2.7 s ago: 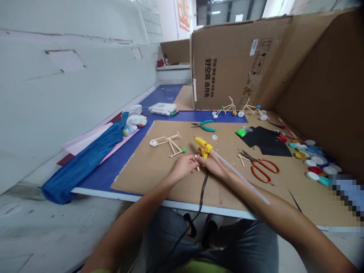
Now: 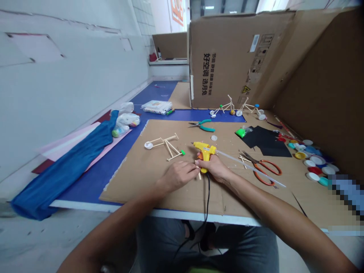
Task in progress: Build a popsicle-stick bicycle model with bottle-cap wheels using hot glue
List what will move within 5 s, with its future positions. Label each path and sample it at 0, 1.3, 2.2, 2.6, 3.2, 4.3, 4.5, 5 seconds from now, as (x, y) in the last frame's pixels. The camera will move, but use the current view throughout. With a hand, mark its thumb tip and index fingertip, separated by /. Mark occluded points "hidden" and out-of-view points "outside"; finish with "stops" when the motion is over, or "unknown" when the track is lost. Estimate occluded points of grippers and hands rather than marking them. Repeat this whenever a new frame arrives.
yellow hot glue gun: (205, 150) (194, 138) (195, 146) stops
short wooden stick: (198, 173) (182, 164) (182, 160) stops
left hand: (194, 171)/(198, 171) (180, 166)/(184, 164) stops
right hand: (194, 164)/(197, 156) (190, 148)/(187, 146) (191, 154)/(188, 152) (190, 154)/(185, 150) (189, 154)/(184, 147) (190, 154)/(186, 150) (190, 153)/(187, 152) (189, 153)/(185, 150)

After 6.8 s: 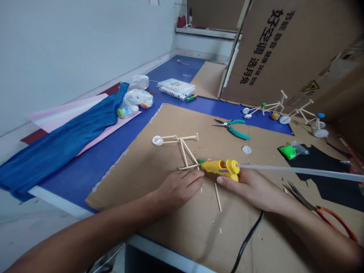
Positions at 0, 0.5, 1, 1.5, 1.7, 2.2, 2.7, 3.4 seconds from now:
yellow hot glue gun: (224, 168) (225, 167) (226, 167) (229, 165) (229, 168) (237, 163) (227, 171) (220, 174)
right hand: (219, 179)/(208, 165) (220, 179)/(211, 170) (221, 179)/(212, 170) (220, 178)/(224, 177) (222, 182)/(223, 179) (221, 179)/(221, 169) (229, 181)/(228, 170) (224, 192)/(225, 194)

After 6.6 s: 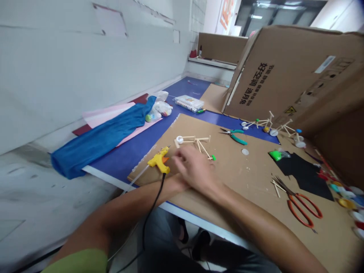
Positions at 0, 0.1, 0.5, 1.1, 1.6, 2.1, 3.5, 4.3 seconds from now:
yellow hot glue gun: (159, 160) (159, 160) (159, 160) (159, 160) (155, 167) (150, 161) (103, 193) (174, 139)
right hand: (180, 158)/(179, 158) (206, 157)/(203, 158) (215, 176)/(216, 180) stops

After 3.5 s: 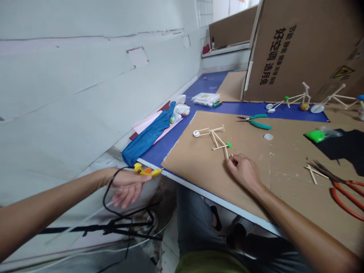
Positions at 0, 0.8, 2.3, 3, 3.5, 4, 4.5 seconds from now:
yellow hot glue gun: (147, 171) (189, 133) (188, 139) stops
short wooden stick: (226, 153) (226, 153) (229, 152) (231, 150) (232, 151) (233, 150) (235, 150)
short wooden stick: (232, 156) (232, 156) (237, 155) (239, 154) (240, 154) (242, 153) (250, 143)
left hand: (153, 176)/(132, 202) (197, 146)/(184, 152) (193, 149)/(192, 147) (231, 156)/(230, 162) (217, 152)/(216, 148) (234, 156)/(236, 152) (237, 156)/(238, 152)
right hand: (230, 161)/(229, 165) (230, 160)/(229, 166) (234, 159)/(233, 165) (236, 158)/(234, 164) (237, 158)/(236, 163) (238, 157)/(237, 161) (245, 148)/(245, 153)

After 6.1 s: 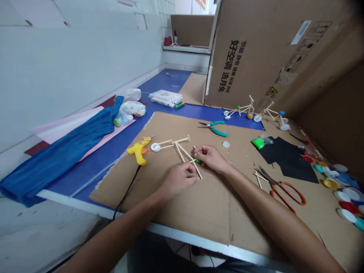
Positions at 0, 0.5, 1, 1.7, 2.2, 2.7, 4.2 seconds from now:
short wooden stick: (196, 149) (206, 163) (204, 168) (206, 164) (203, 158) (200, 161) (200, 164)
left hand: (195, 179)/(194, 175) (197, 179)/(193, 174) (198, 180)/(196, 176) (201, 182)/(203, 173) stops
right hand: (194, 155)/(195, 154) (208, 176)/(206, 172) (205, 178)/(203, 179) (210, 173)/(203, 173) (207, 160)/(206, 162) (204, 163)/(206, 165) (205, 168)/(204, 171)

